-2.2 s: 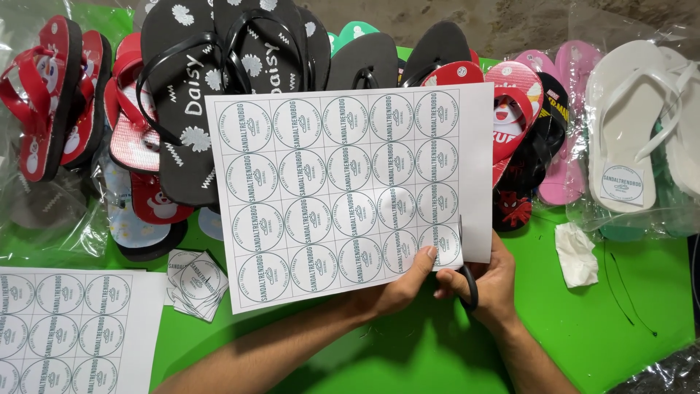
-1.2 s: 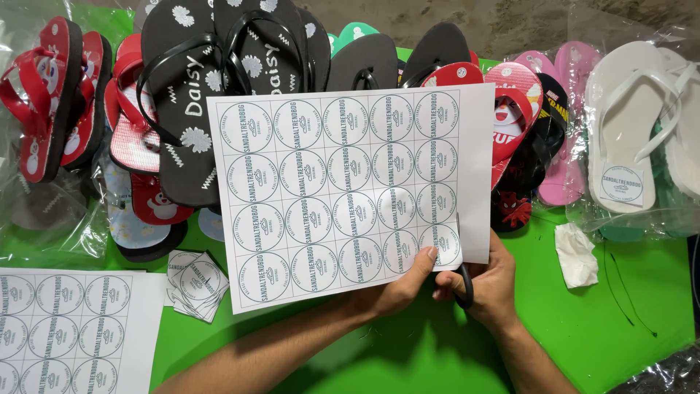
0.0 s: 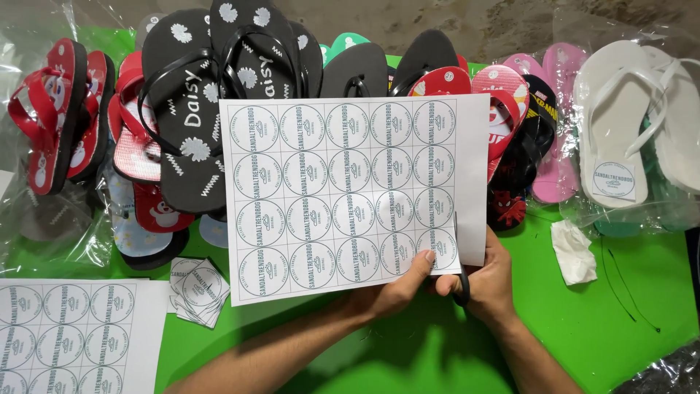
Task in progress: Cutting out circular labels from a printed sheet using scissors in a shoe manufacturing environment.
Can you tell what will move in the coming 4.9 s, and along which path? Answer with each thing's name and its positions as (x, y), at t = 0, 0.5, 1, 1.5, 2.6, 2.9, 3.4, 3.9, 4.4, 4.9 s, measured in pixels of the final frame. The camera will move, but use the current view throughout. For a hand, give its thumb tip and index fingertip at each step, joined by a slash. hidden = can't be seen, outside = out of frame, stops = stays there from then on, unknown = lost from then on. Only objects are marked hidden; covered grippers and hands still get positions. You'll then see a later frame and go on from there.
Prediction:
black-handled scissors: (460, 266) (460, 268) (458, 267) (462, 267) (466, 270) (465, 270) (464, 270) (468, 272) (471, 277) (470, 278)
left hand: (430, 252)/(428, 238) (429, 251)/(423, 244) (414, 251)/(406, 281) (420, 253)/(414, 287) (428, 258)/(422, 289) (430, 258)/(426, 290) (424, 252)/(432, 286) (423, 251)/(422, 251) (427, 255)/(413, 285) (426, 256)/(414, 286)
right hand: (428, 292)/(449, 229) (426, 294)/(447, 228) (422, 283)/(443, 236) (435, 274)/(452, 227) (436, 266)/(448, 242) stops

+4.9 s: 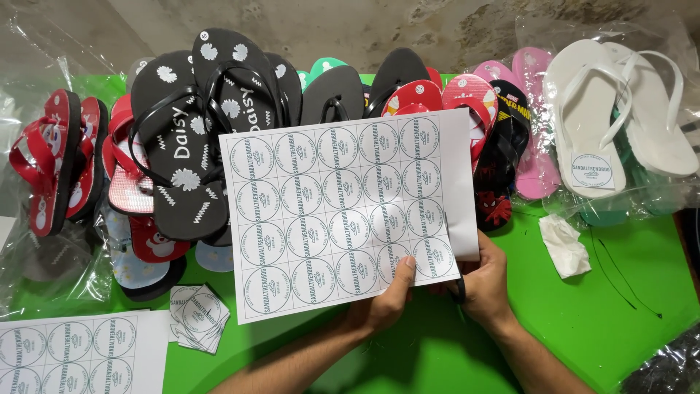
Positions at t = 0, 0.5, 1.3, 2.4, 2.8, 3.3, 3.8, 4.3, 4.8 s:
left hand: (413, 260)/(404, 291) (413, 258)/(404, 290) (416, 264)/(406, 297) (419, 266)/(408, 297) (419, 267)/(410, 293) (420, 267)/(409, 292) (421, 271)/(419, 242) (421, 274)/(413, 232) (421, 272)/(414, 231)

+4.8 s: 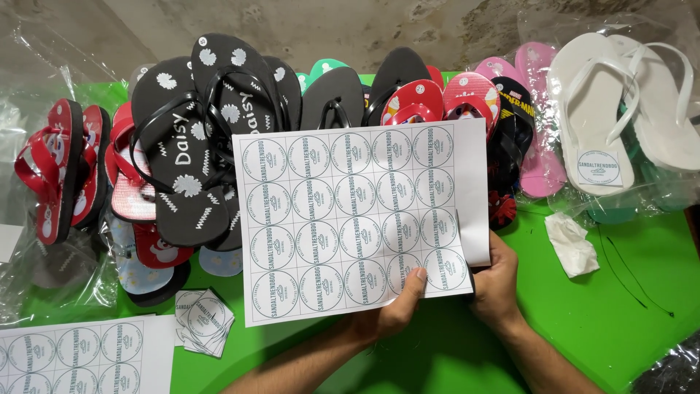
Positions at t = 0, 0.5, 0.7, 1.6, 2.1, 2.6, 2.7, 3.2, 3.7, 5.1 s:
printed sheet of circular labels: (357, 217) (356, 217) (356, 217) (378, 270) (397, 307) (411, 329) (412, 331) (398, 321) (384, 326) (376, 325)
black-handled scissors: (471, 283) (471, 284) (472, 283) (483, 219) (503, 250) (484, 261) (484, 266) (476, 265) (468, 274) (460, 273)
left hand: (424, 273)/(416, 231) (423, 276)/(415, 230) (424, 276)/(414, 230) (444, 280)/(449, 288) (381, 213)/(426, 236) (382, 290)/(408, 287) (389, 304)/(407, 292) (378, 287)/(391, 282) (371, 291)/(383, 291) (369, 288)/(375, 283)
right hand: (439, 268)/(449, 235) (437, 269)/(448, 234) (439, 269)/(449, 235) (461, 269)/(466, 238) (471, 282)/(460, 229) (487, 290)/(467, 269) (489, 295)/(466, 273) (486, 299)/(462, 270) (468, 313)/(448, 276) (456, 313)/(446, 275)

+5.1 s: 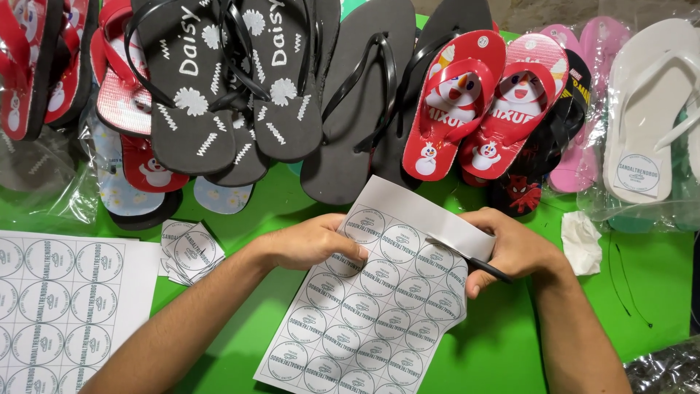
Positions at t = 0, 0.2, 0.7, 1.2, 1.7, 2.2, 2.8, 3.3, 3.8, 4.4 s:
left hand: (369, 256)/(376, 253) (367, 256)/(374, 253) (367, 257)/(374, 253) (369, 256)/(377, 252) (369, 257)/(377, 253) (370, 260)/(377, 258) (372, 264)/(380, 264) (371, 265)/(377, 266) (377, 244)/(384, 259) (376, 246)/(383, 261)

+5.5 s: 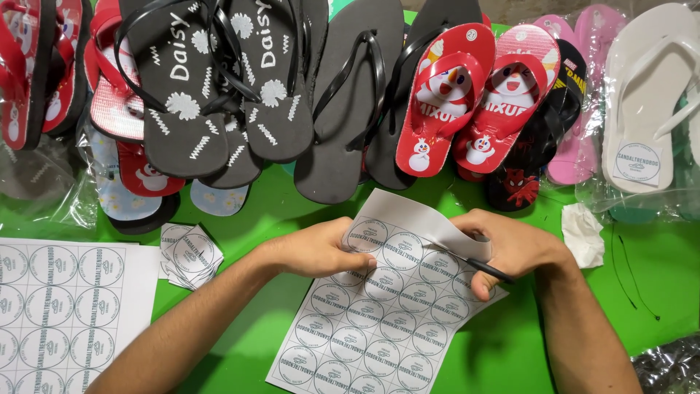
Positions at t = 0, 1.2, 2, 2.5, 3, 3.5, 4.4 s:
black-handled scissors: (472, 262) (466, 261) (464, 258) (465, 263) (471, 262) (551, 271) (498, 278)
right hand: (462, 300)/(453, 259) (444, 300)/(464, 262) (448, 295)/(472, 261) (450, 307)/(443, 263) (461, 305)/(436, 258) (529, 306)/(498, 232) (506, 325)/(465, 273)

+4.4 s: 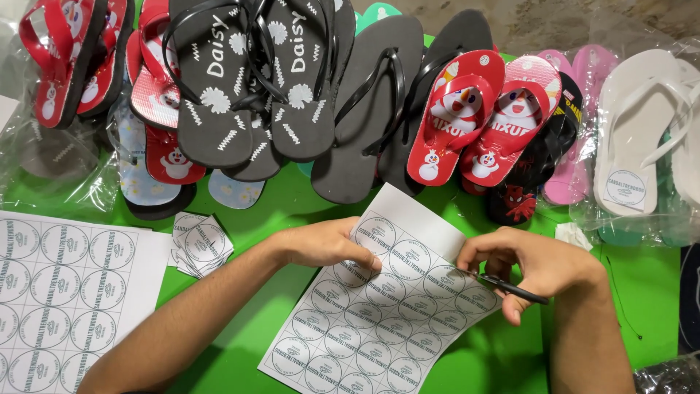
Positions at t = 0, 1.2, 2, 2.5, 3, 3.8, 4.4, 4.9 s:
black-handled scissors: (498, 283) (464, 266) (463, 263) (461, 263) stops
left hand: (378, 267)/(376, 263) (379, 262)/(378, 270) (383, 249)/(389, 258) stops
right hand: (505, 326)/(466, 278) (465, 303)/(441, 275) (455, 294)/(441, 272) (449, 295)/(442, 272) (446, 296)/(445, 273) stops

